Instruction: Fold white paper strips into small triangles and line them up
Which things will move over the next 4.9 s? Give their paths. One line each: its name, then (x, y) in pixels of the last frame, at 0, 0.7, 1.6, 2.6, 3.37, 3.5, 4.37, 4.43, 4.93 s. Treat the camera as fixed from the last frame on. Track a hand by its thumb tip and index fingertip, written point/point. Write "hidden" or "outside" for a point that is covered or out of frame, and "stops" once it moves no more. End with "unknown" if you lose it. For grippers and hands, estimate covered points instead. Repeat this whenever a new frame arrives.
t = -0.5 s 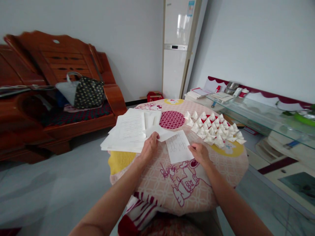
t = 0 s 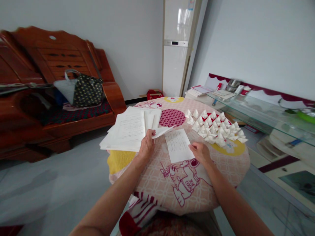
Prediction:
white paper sheet with handwriting: (179, 146) (180, 147) (179, 146) (179, 146) (179, 146) (179, 146) (179, 146) (180, 146) (186, 145)
small blank white paper sheet: (162, 132) (165, 137) (159, 135) (159, 127) (155, 129) (158, 134) (153, 125) (154, 121) (152, 126)
left hand: (152, 140)/(155, 135) (152, 145)/(159, 136) (147, 144)/(151, 143) (150, 139)/(152, 136) (145, 139)/(146, 139) (147, 142)/(149, 136) (151, 134)/(153, 130) (156, 135)/(160, 128) (174, 154)/(186, 148)

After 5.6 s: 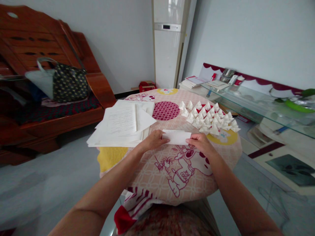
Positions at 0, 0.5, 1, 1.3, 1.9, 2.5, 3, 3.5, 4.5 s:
left hand: (168, 140)/(162, 144) (164, 135)/(163, 130) (163, 136)/(162, 128) (163, 136)/(163, 128) (164, 136)/(162, 128) (163, 135)/(167, 128) (171, 142)/(177, 140) stops
right hand: (185, 141)/(187, 144) (183, 137)/(185, 142) (184, 137)/(185, 141) (185, 136)/(186, 141) (185, 136)/(186, 141) (185, 136)/(186, 140) (185, 136)/(187, 138) (179, 141)/(178, 143) (183, 146)/(183, 146)

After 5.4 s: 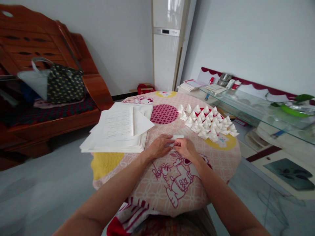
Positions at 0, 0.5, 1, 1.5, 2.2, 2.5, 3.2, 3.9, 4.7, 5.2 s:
left hand: (170, 147)/(175, 142) (164, 149)/(173, 141) (156, 149)/(169, 140) (168, 150)/(172, 143) (170, 144)/(170, 145) (166, 141)/(168, 141) (169, 149)/(171, 148) (168, 145)/(168, 148) (168, 142)/(166, 145) (167, 140)/(164, 143)
right hand: (175, 147)/(174, 148) (174, 148)/(175, 149) (175, 148)/(175, 149) (176, 146)/(176, 148) (175, 146)/(175, 149) (180, 143)/(177, 146) (179, 147)/(175, 149) (180, 147)/(179, 148) (180, 143)/(182, 146) (180, 142)/(178, 141)

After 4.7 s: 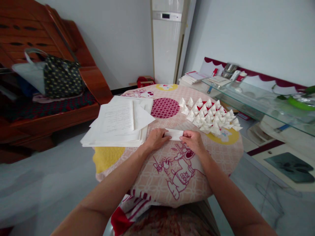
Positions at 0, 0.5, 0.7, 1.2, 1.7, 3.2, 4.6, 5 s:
left hand: (169, 136)/(167, 139) (168, 134)/(165, 138) (167, 133)/(165, 135) (166, 134)/(166, 130) (167, 133)/(165, 127) (168, 133)/(173, 133) stops
right hand: (181, 137)/(183, 141) (181, 136)/(179, 135) (180, 135)/(180, 128) (179, 137)/(178, 135) (180, 137)/(178, 135) (180, 137)/(178, 135) (176, 138)/(175, 138) (183, 140)/(180, 140)

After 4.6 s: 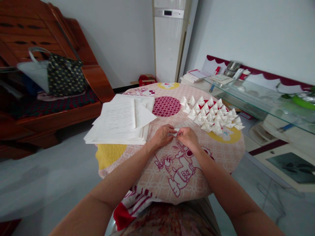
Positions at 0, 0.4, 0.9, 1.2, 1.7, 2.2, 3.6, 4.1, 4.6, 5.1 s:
left hand: (171, 136)/(177, 133) (171, 136)/(176, 132) (172, 136)/(176, 131) (168, 136)/(175, 131) (161, 135)/(173, 133) (169, 136)/(174, 131) (169, 132)/(173, 132) (169, 131)/(173, 130) (169, 137)/(171, 138) (168, 142)/(172, 143)
right hand: (177, 137)/(176, 136) (184, 139)/(181, 139) (179, 138)/(180, 138) (179, 138)/(180, 138) (180, 138)/(180, 137) (182, 134)/(181, 135) (178, 134)/(180, 139) (187, 128)/(187, 127) (185, 133)/(185, 134) (184, 137)/(183, 137)

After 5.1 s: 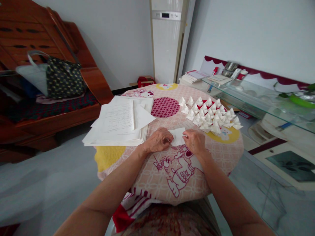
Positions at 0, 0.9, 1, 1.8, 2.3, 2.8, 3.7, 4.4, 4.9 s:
left hand: (167, 143)/(171, 144) (172, 135)/(170, 136) (171, 135)/(171, 135) (170, 135)/(170, 135) (170, 135)/(171, 136) (170, 135)/(171, 136) (170, 135)/(171, 136) (163, 136)/(170, 131) (169, 139)/(173, 139)
right hand: (183, 137)/(182, 138) (180, 146)/(177, 150) (180, 147)/(177, 151) (180, 147)/(179, 151) (180, 144)/(175, 144) (179, 145)/(175, 147) (175, 144)/(175, 145) stops

